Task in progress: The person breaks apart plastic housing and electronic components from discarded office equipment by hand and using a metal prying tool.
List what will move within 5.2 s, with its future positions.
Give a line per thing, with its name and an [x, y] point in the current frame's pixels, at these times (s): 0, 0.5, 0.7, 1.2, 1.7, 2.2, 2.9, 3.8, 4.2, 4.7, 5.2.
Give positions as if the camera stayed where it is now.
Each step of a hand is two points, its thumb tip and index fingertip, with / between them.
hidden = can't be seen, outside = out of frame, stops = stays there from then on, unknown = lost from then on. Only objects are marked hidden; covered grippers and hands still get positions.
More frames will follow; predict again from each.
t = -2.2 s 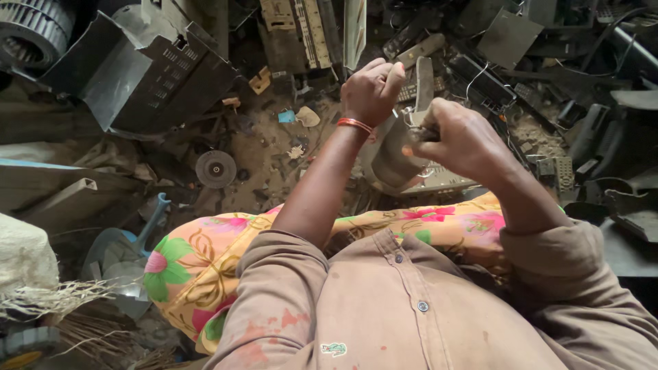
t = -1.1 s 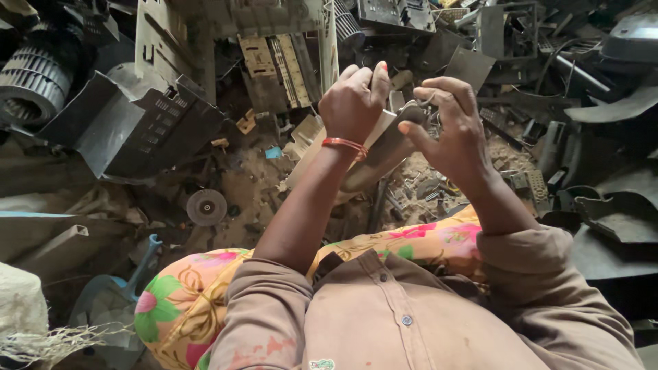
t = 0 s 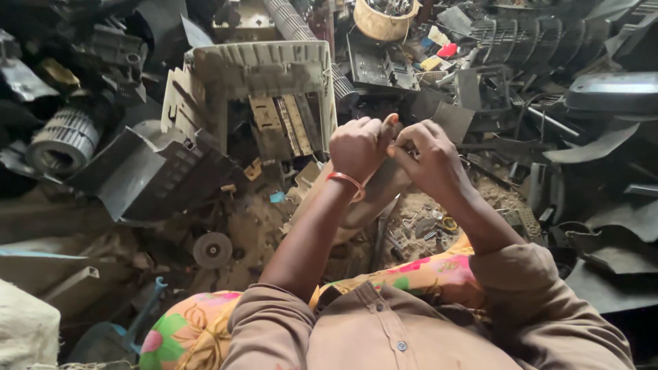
grey L-shaped plastic TV housing piece: [372, 193] [375, 191] [375, 188] [376, 185] [379, 183] [375, 184] [373, 186] [378, 179] [380, 175] [376, 185] [369, 186]
left hand: [394, 119]/[378, 137] [388, 108]/[376, 127] [388, 107]/[378, 127] [386, 105]/[377, 125] [387, 102]/[377, 123] [379, 109]/[370, 127] [372, 112]/[367, 125] [379, 92]/[372, 111] [386, 94]/[377, 113] [402, 122]/[388, 127] [390, 148]/[381, 134]
right hand: [392, 151]/[402, 141] [391, 139]/[405, 134] [391, 138]/[405, 133] [409, 120]/[411, 122] [412, 133]/[415, 138] [401, 151]/[401, 137] [393, 153]/[415, 158] [400, 170]/[412, 160] [416, 155]/[440, 130] [406, 157]/[419, 135] [404, 156]/[419, 142]

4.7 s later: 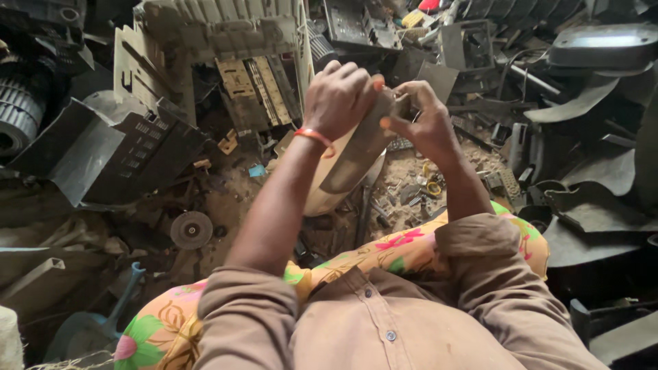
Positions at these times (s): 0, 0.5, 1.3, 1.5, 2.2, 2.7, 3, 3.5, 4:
grey L-shaped plastic TV housing piece: [352, 154] [344, 156] [342, 165] [353, 163] [388, 167] [369, 155] [340, 133] [317, 149] [341, 141]
left hand: [376, 82]/[362, 88] [365, 112]/[353, 97] [367, 127]/[358, 106] [366, 130]/[358, 99] [402, 133]/[398, 112] [376, 112]/[366, 92] [300, 73]/[299, 74] [153, 70]/[178, 62] [145, 73]/[175, 32]
right hand: [383, 122]/[395, 95] [380, 121]/[396, 103] [381, 131]/[392, 112] [398, 139]/[406, 122] [450, 135]/[452, 109] [412, 127]/[441, 78] [456, 93]/[471, 80] [472, 87]/[437, 92] [501, 93]/[491, 96]

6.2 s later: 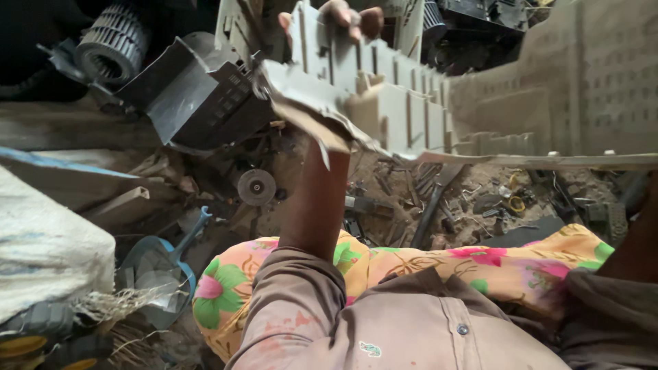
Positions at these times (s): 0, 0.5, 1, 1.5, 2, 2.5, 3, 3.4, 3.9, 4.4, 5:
grey L-shaped plastic TV housing piece: [452, 118] [458, 168] [475, 167] [470, 163] [496, 166] [514, 183] [514, 179] [522, 174] [512, 168] [510, 156] [509, 154]
curved machete with black handle: [438, 190] [438, 190] [438, 190] [438, 190] [438, 190] [438, 190] [505, 152] [586, 121] outside [635, 122] hidden
left hand: [281, 19]/[342, 26] [332, 23]/[360, 28] [353, 22]/[366, 35] [360, 37]/[374, 33] [396, 85]/[393, 78] [411, 241]/[405, 222] [411, 229]/[403, 213] [400, 208]/[389, 211] [459, 181]/[445, 177] [426, 193]/[408, 194] [624, 10]/[619, 21]
right hand: outside outside outside outside outside outside outside outside outside [574, 170]/[610, 160] [547, 174]/[582, 155]

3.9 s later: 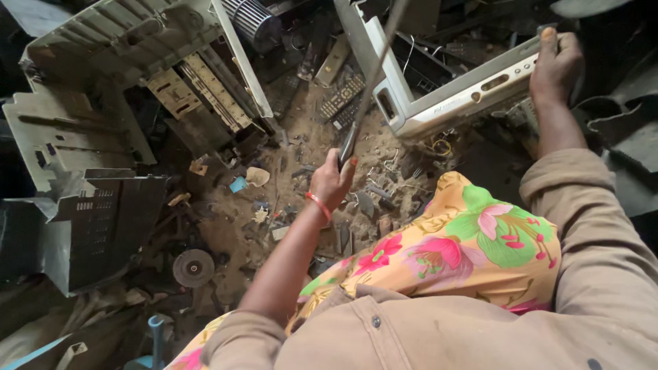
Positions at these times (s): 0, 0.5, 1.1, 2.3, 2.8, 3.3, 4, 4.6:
grey L-shaped plastic TV housing piece: [406, 105] [391, 100] [384, 103] [386, 104] [381, 99] [385, 110] [378, 98] [379, 100]
curved machete with black handle: [372, 82] [361, 91] hidden [337, 65] [217, 31] [349, 103] [271, 68] [312, 89]
left hand: [353, 160]/[343, 160] [339, 183]/[329, 191] outside [331, 147]/[317, 140] [294, 91]/[295, 86] [351, 182]/[338, 185] [323, 152]/[326, 149] [327, 175]/[322, 180]
right hand: [547, 31]/[546, 45] [450, 79]/[473, 52] [426, 101]/[441, 67] [420, 101]/[435, 68] [423, 95]/[439, 63] [415, 110]/[429, 67] [405, 132]/[419, 69] [410, 121]/[421, 62]

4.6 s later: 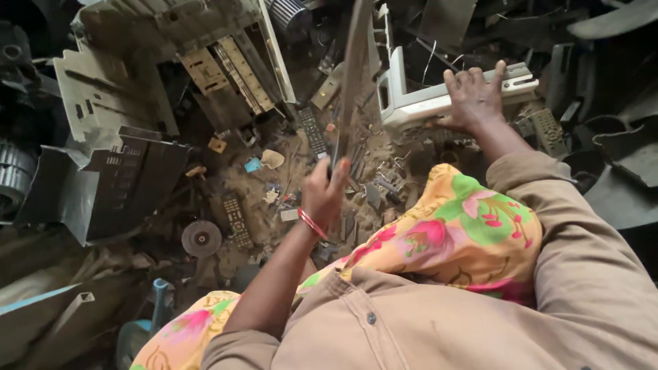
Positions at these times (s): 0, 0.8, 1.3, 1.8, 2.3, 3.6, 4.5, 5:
grey L-shaped plastic TV housing piece: [403, 103] [403, 99] [410, 101] [409, 147] [404, 150] [393, 146] [331, 133] [319, 127]
curved machete with black handle: [352, 77] [312, 49] [352, 116] [323, 143] [241, 204] stops
left hand: [346, 167]/[339, 172] [328, 136]/[328, 143] [348, 171]/[338, 184] [306, 188]/[291, 184] [380, 102]/[324, 68] [317, 123]/[292, 87] [323, 138]/[280, 111] [300, 135]/[289, 98]
right hand: [431, 128]/[450, 71] [432, 129]/[447, 76] [437, 132]/[460, 88] [465, 161]/[468, 144] [483, 180]/[483, 166] [484, 158]/[474, 136] [330, 136]/[328, 112] [326, 136]/[326, 121]

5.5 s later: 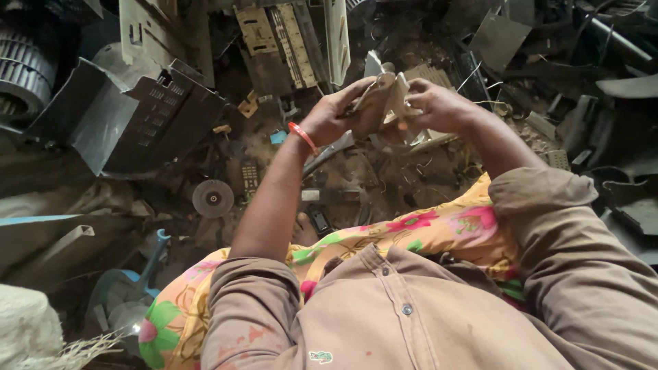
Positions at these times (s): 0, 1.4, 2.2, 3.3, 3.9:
grey L-shaped plastic TV housing piece: [389, 111] [433, 130] [430, 110] [388, 111] [376, 131]
left hand: [366, 120]/[377, 80] [438, 106]/[418, 89] [437, 104]/[417, 96] [364, 60]/[338, 24] [353, 95]/[344, 49]
right hand: [407, 128]/[401, 113] [472, 111]/[514, 68] [459, 110]/[493, 89] [417, 99]/[423, 89] [392, 108]/[395, 88]

